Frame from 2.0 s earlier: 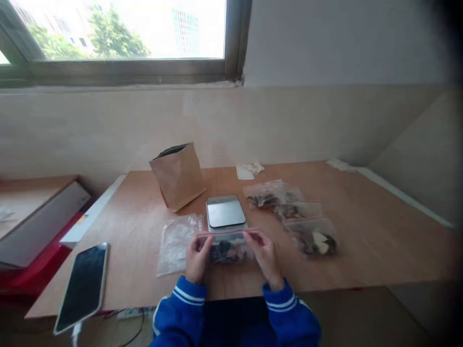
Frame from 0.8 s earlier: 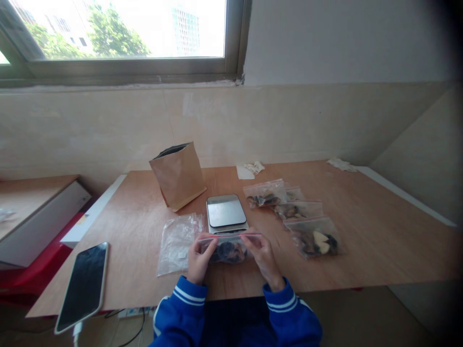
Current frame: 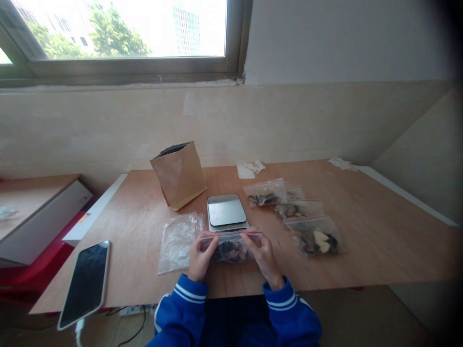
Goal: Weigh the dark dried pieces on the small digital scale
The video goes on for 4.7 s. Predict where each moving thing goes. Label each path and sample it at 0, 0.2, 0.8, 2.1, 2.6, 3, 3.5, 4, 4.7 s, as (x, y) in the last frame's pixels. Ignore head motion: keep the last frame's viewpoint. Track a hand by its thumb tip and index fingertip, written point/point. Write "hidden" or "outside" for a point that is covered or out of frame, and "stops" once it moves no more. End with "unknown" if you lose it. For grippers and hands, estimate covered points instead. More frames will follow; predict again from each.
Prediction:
clear zip bag of dried pieces: (231, 249) (231, 249) (231, 251) (231, 254) (231, 254) (232, 252) (236, 244) (243, 241) (267, 206)
left hand: (218, 239)/(218, 239) (220, 239)/(220, 237) (222, 241)/(220, 243) (225, 243)/(224, 244) (226, 243)/(224, 242) (229, 240)/(227, 240) (227, 233)/(229, 233) (212, 222)/(233, 232) (178, 202)/(171, 195)
right hand: (243, 236)/(242, 236) (244, 236)/(242, 233) (239, 239)/(237, 241) (235, 242)/(233, 245) (234, 240)/(233, 241) (234, 239)/(233, 242) (252, 229)/(245, 233) (272, 217)/(256, 231) (272, 188)/(277, 179)

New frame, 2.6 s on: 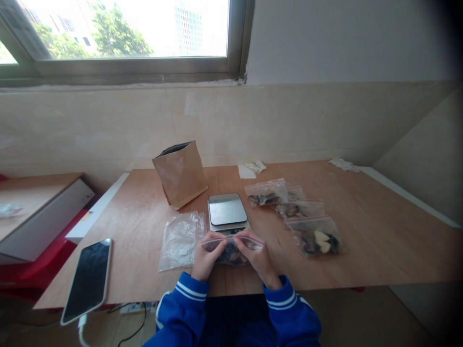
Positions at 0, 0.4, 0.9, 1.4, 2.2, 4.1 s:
clear zip bag of dried pieces: (231, 253) (233, 251) (237, 243) (243, 240) (267, 205) (273, 207)
brown paper pouch with red label: (181, 175) (181, 175) (181, 175) (181, 175) (182, 177) (198, 206)
left hand: (226, 242)/(225, 241) (229, 239)/(228, 238) (228, 232)/(229, 231) (213, 221)/(233, 230) (179, 201)/(172, 194) (176, 205)/(179, 198)
right hand: (235, 239)/(234, 240) (234, 238)/(234, 240) (252, 228)/(245, 232) (272, 217)/(257, 230) (273, 188)/(278, 178) unknown

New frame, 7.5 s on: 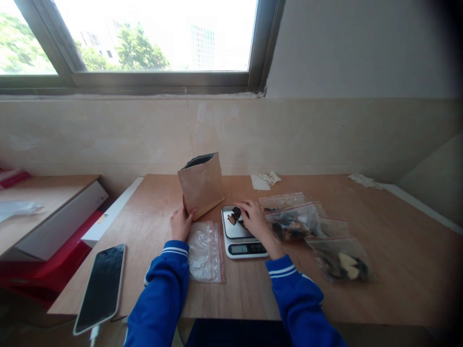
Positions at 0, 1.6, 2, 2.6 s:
brown paper pouch with red label: (202, 186) (218, 215) (213, 210) (205, 186)
handful of dark and tan dried pieces: (236, 216) (248, 219) stops
right hand: (243, 208)/(234, 204) (204, 221)/(198, 216) unknown

